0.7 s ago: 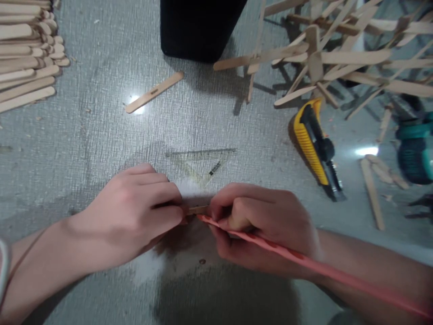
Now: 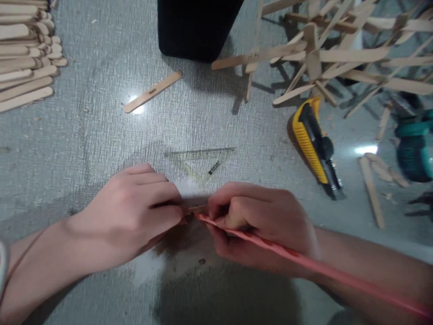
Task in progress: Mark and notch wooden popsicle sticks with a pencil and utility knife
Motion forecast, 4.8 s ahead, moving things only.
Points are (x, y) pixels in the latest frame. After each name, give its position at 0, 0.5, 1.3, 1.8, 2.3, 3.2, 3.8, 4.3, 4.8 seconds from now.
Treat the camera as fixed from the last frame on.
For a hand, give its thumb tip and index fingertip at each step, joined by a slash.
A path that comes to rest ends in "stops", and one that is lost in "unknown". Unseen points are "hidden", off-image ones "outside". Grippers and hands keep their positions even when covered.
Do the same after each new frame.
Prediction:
pink pencil: (283, 252) (282, 253) (282, 250) (279, 251) (282, 248) (302, 273) (212, 118) stops
yellow and black utility knife: (317, 147) (317, 147) (317, 147) (317, 147) (317, 147) (317, 147) (308, 111) outside (362, 248)
wooden popsicle stick: (194, 209) (194, 210) (194, 210) (195, 210) (195, 210) (193, 211) (172, 224) (176, 215) (183, 204)
left hand: (180, 210)/(173, 223) (181, 212)/(173, 223) (180, 211)/(174, 223) (180, 211)/(173, 223) (180, 211)/(173, 222) (185, 222)/(177, 220) (177, 237)/(205, 214) (177, 239)/(204, 201) (180, 225)/(217, 192)
right hand: (213, 217)/(235, 238) (214, 219)/(236, 238) (214, 218)/(236, 236) (213, 220)/(235, 238) (215, 219)/(238, 236) (235, 195)/(229, 206) (278, 151)/(275, 130) (362, 182)/(375, 191) (272, 221)/(283, 217)

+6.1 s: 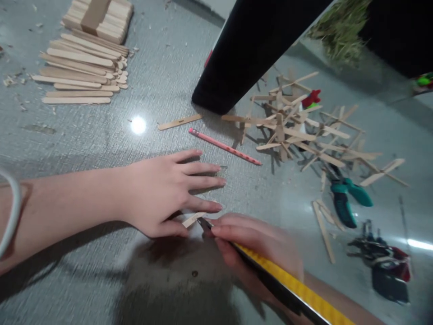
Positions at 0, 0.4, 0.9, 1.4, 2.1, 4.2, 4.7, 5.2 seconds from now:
yellow and black utility knife: (274, 275) (275, 276) (265, 281) (260, 279) (267, 278) (348, 283) (307, 275) (277, 268)
left hand: (189, 234)/(220, 211) (195, 237)/(221, 209) (192, 233)/(220, 211) (192, 233)/(222, 211) (195, 231)/(222, 210) (191, 234)/(217, 208) (191, 233)/(217, 205) (193, 233)/(219, 201)
right hand: (218, 235)/(211, 237) (220, 237)/(210, 237) (213, 236)/(223, 267) (210, 234)/(210, 248) (214, 239)/(207, 243) (299, 274)/(275, 235) unknown

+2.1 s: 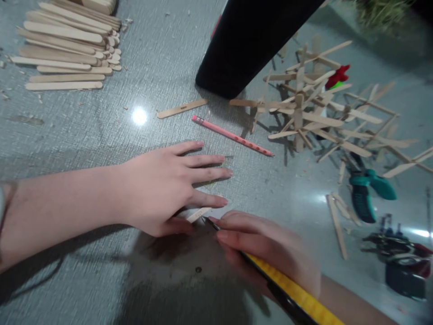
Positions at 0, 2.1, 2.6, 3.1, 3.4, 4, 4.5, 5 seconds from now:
yellow and black utility knife: (277, 282) (378, 292) (323, 277) (287, 268) (271, 264) (263, 255) (261, 261) (259, 265)
left hand: (197, 228)/(226, 205) (193, 230)/(222, 202) (193, 229)/(222, 200) (196, 230)/(224, 196) (198, 228)/(224, 192) (193, 225)/(224, 193) (196, 223)/(223, 193) (195, 219)/(223, 194)
right hand: (218, 237)/(210, 242) (314, 277)/(288, 234) unknown

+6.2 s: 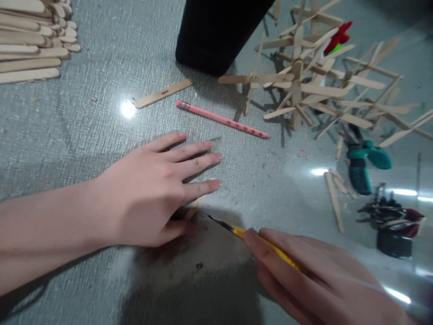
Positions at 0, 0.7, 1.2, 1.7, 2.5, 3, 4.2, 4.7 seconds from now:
yellow and black utility knife: (265, 249) (266, 252) (271, 256) (294, 246) (261, 240) stops
right hand: (271, 263)/(239, 239) (268, 255)/(238, 245) (273, 262)/(240, 250) (301, 249)/(273, 220) (277, 260)/(241, 234) (267, 254)/(235, 231) (268, 264)/(245, 236) (267, 264)/(246, 237)

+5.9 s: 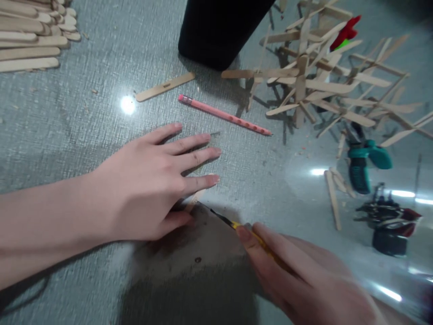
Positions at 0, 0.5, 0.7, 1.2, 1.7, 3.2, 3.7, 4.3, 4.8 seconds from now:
yellow and black utility knife: (257, 242) (252, 236) (254, 236) (251, 235) (252, 235) (269, 205) (264, 238) (239, 241) (234, 239)
wooden popsicle stick: (192, 202) (190, 201) (189, 201) (189, 201) (189, 200) (200, 194) (198, 191) (198, 188) (200, 188)
left hand: (191, 211)/(213, 183) (189, 210)/(210, 181) (189, 212)/(213, 182) (187, 208)/(211, 181) (186, 214)/(210, 180) (187, 201)/(184, 208) (183, 208)/(190, 199) (183, 201)/(193, 193) (184, 199)/(189, 194)
right hand: (259, 253)/(227, 235) (255, 246)/(226, 222) (256, 247)/(242, 226) (255, 248)/(226, 223) (253, 248)/(226, 232) (268, 224)/(261, 187) (267, 257)/(264, 214) (244, 261)/(240, 221) (237, 270)/(241, 234)

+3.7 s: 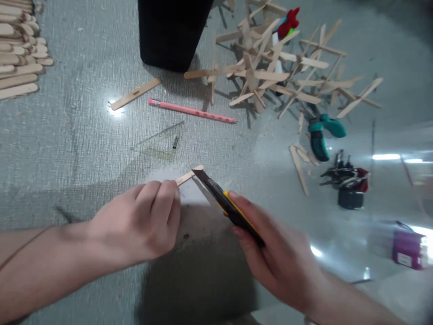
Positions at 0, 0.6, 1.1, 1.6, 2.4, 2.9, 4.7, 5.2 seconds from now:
yellow and black utility knife: (231, 209) (215, 215) (211, 215) (215, 213) (211, 212) stops
left hand: (167, 196)/(173, 189) (167, 191)/(174, 184) (166, 189)/(171, 185) (176, 187)/(179, 181) (173, 185)/(174, 185) (172, 182)/(169, 191) unknown
right hand: (238, 224)/(227, 190) (222, 231)/(210, 199) (219, 239)/(211, 208) (223, 234)/(205, 208) (217, 234)/(202, 206) (215, 230)/(201, 204) (210, 221)/(207, 188) (221, 226)/(208, 195)

